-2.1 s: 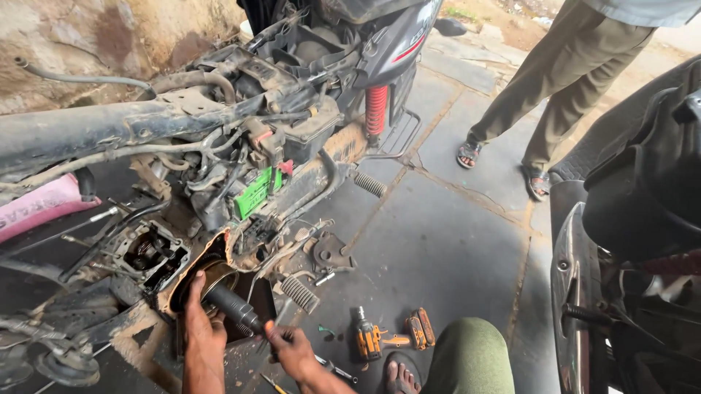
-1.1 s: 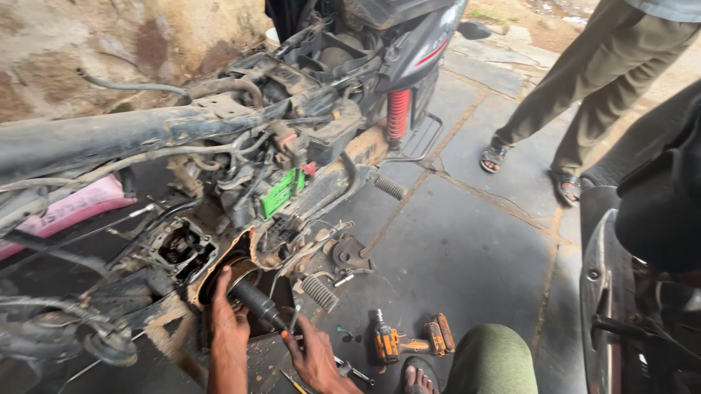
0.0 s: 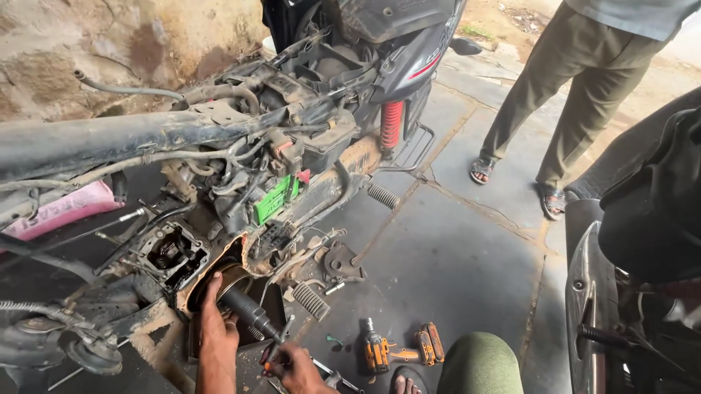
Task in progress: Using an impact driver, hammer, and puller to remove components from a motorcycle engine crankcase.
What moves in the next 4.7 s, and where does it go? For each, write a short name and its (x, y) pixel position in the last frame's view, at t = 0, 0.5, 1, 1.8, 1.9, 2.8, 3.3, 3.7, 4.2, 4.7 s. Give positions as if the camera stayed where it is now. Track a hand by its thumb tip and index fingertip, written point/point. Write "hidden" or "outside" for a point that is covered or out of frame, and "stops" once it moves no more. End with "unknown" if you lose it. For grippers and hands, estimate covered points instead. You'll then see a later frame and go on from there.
black cylindrical flywheel puller: (248, 310) (250, 308) (252, 305) (271, 308) (257, 302) (267, 309) (266, 310) (268, 308) (264, 306) (253, 311)
left hand: (215, 279)/(218, 278) (217, 276)/(218, 277) (220, 275)/(220, 275) (239, 268)/(241, 284) (235, 270)/(239, 277) (234, 272)/(242, 278) (230, 273)/(234, 280) (234, 272)/(238, 276) (229, 270)/(238, 282) (220, 278)/(228, 278)
right hand: (272, 361)/(271, 358) (276, 364)/(282, 353) (297, 350)/(294, 334) (242, 292)/(237, 297) (244, 301)/(248, 291) (262, 291)/(249, 301) (259, 293)/(246, 299) (260, 295)/(251, 301) (257, 296)/(248, 302) (244, 312)/(238, 311)

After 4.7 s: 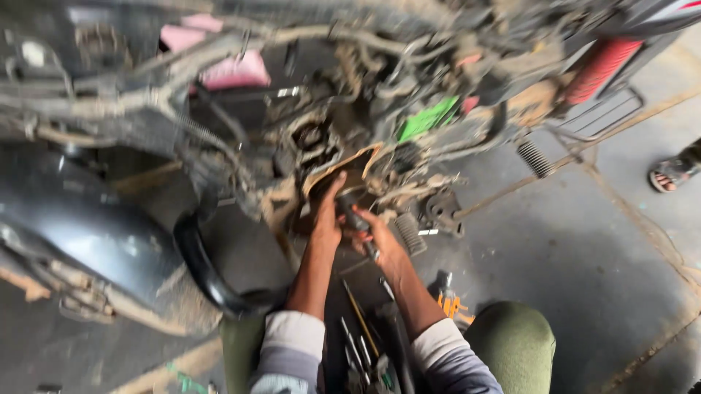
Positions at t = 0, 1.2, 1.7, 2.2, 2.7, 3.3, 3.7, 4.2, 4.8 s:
black cylindrical flywheel puller: (357, 222) (351, 208) (348, 207) (345, 218) (347, 212) (347, 206) (347, 208) (352, 211) (356, 294)
left hand: (341, 180)/(344, 185) (336, 171)/(341, 171) (335, 170)/(332, 174) (325, 177)/(325, 177) (327, 171)/(323, 177) (332, 163)/(334, 171) (332, 167)/(330, 174) (331, 167)/(332, 171) (340, 169)/(340, 172)
right hand: (351, 219)/(343, 217) (339, 216)/(347, 198) (340, 212)/(348, 201) (332, 217)/(340, 203) (353, 193)/(332, 210) (351, 193)/(331, 200) (356, 193)/(335, 205) (343, 218)/(347, 211) (351, 303)/(360, 293)

